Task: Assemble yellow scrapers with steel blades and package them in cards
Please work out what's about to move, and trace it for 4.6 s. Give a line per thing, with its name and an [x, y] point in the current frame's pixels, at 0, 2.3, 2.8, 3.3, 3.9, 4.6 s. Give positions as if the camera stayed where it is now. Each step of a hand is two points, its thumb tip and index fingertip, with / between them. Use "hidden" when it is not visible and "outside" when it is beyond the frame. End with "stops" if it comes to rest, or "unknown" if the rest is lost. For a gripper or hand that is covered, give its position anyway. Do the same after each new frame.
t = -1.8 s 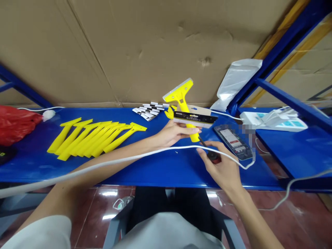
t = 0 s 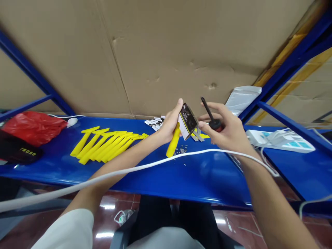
yellow scraper with fitted blade: [175, 137] hidden [122, 150] [122, 151] [150, 148] [144, 160]
black and white packaging card: [187, 121] hidden [134, 134] [133, 131] [158, 140] [164, 145]
red and black screwdriver: [214, 122] hidden hidden [217, 155] [198, 106] [188, 105]

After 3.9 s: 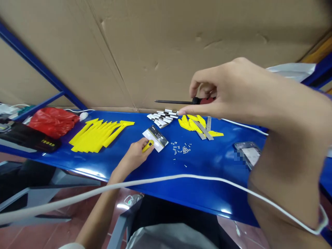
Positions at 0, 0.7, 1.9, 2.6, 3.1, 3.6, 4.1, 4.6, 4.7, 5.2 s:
yellow scraper with fitted blade: [147, 147] [137, 160] stops
black and white packaging card: [156, 138] [162, 144] stops
red and black screwdriver: [197, 101] [185, 100] [196, 140] [198, 145] [200, 141] [212, 133] [215, 134] [216, 132] [217, 131] [219, 134]
yellow T-shaped scraper handle: [116, 133] [116, 133] [161, 121] [157, 131] [156, 131] [156, 133] [156, 134] [156, 135] [156, 135] [157, 140]
steel scraper blade: [204, 130] [204, 130] [204, 130] [204, 130] [204, 130] [204, 130] [200, 127] [200, 126] [204, 124] [199, 123]
left hand: [155, 146]/[152, 145] [129, 132]/[126, 132] [161, 120]/[163, 120] [161, 126]/[164, 125] [160, 128]/[162, 126] [161, 129]/[163, 128] [162, 130]/[162, 129] [163, 131]/[163, 130] [163, 132]/[165, 130] [167, 136]/[169, 139]
right hand: [178, 114]/[199, 105] [171, 109]/[186, 110] [191, 141]/[193, 143] [194, 145]/[195, 146] [195, 141]/[195, 142] [203, 134]/[207, 134] [206, 134]/[211, 135] [208, 132]/[210, 132] [207, 128]/[210, 129] [200, 124]/[206, 125]

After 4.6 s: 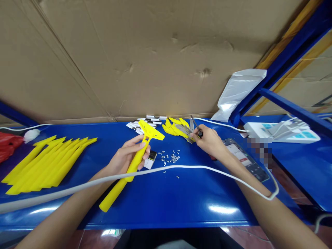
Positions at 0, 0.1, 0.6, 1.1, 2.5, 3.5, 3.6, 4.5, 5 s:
red and black screwdriver: [200, 133] [201, 133] [205, 137] [195, 153] [186, 140] [201, 146] [201, 147] [201, 151] [201, 154]
yellow T-shaped scraper handle: [140, 151] [140, 151] [142, 158] [143, 170] [136, 171] stops
steel scraper blade: [184, 130] [188, 128] [184, 127] [174, 142] [153, 146] [156, 148] stops
yellow blade clamp plate: hidden hidden hidden hidden [183, 124] [186, 126] [186, 128] [182, 131] [178, 138]
left hand: [148, 144]/[148, 142] [148, 145]/[150, 141] [153, 149]/[156, 151] [160, 157]/[160, 157] [154, 143]/[153, 154] [156, 145]/[154, 158] [155, 145]/[154, 157] [157, 145]/[153, 156] [156, 145]/[154, 154]
right hand: [192, 134]/[195, 135] [191, 131]/[194, 132] [185, 129]/[191, 129] [174, 143]/[180, 147] [181, 138]/[180, 135] [185, 129]/[189, 125] [186, 129]/[188, 125] [185, 133]/[191, 139] [182, 140]/[186, 129]

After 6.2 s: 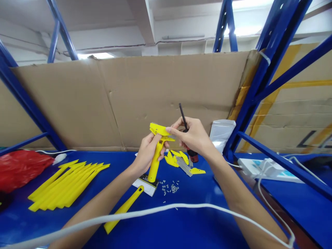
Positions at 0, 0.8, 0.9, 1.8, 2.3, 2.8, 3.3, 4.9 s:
red and black screwdriver: [189, 136] [186, 142] [186, 142] [191, 143] [196, 146] [197, 146] [196, 144] [196, 142]
yellow T-shaped scraper handle: [157, 155] [159, 160] [159, 159] [158, 163] [158, 168] [158, 169] [159, 169] [162, 168]
steel scraper blade: hidden hidden hidden [175, 142] [180, 153] [180, 153] [181, 152] [180, 148]
yellow blade clamp plate: [161, 131] [165, 137] [165, 138] [173, 146] [176, 155] [177, 155] [177, 153] [176, 150]
left hand: [166, 132]/[165, 137] [173, 142]/[169, 142] [172, 138]/[169, 142] [176, 148]/[172, 151] [178, 155]/[174, 163] [178, 156]/[175, 166] [177, 153]/[175, 161] [179, 153]/[177, 160]
right hand: [163, 130]/[173, 131] [167, 136]/[168, 138] [168, 138]/[169, 139] [169, 139]/[174, 142] [176, 147]/[180, 148] [176, 146]/[179, 147] stops

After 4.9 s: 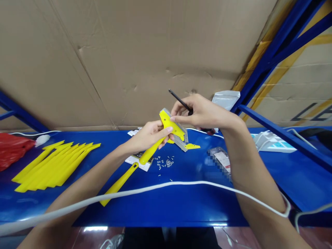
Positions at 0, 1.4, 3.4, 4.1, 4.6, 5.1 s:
red and black screwdriver: [195, 115] [196, 139] hidden [193, 133] [194, 126] [196, 120]
yellow T-shaped scraper handle: [156, 145] [141, 161] [140, 166] stops
steel scraper blade: [176, 123] [153, 138] [158, 144] stops
yellow blade clamp plate: [172, 125] [151, 141] [155, 146] stops
left hand: [175, 128]/[173, 136] [153, 144]/[154, 154] [156, 147]/[157, 157] [157, 148]/[156, 161] [160, 153]/[156, 162] [158, 149]/[154, 162]
right hand: [172, 121]/[173, 121] [194, 144]/[192, 139] unknown

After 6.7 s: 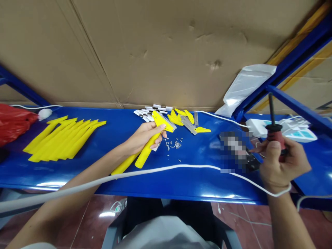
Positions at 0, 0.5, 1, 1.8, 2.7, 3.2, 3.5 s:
red and black screwdriver: [274, 135] [275, 135] [276, 136] [266, 136] [218, 143] [224, 142] hidden

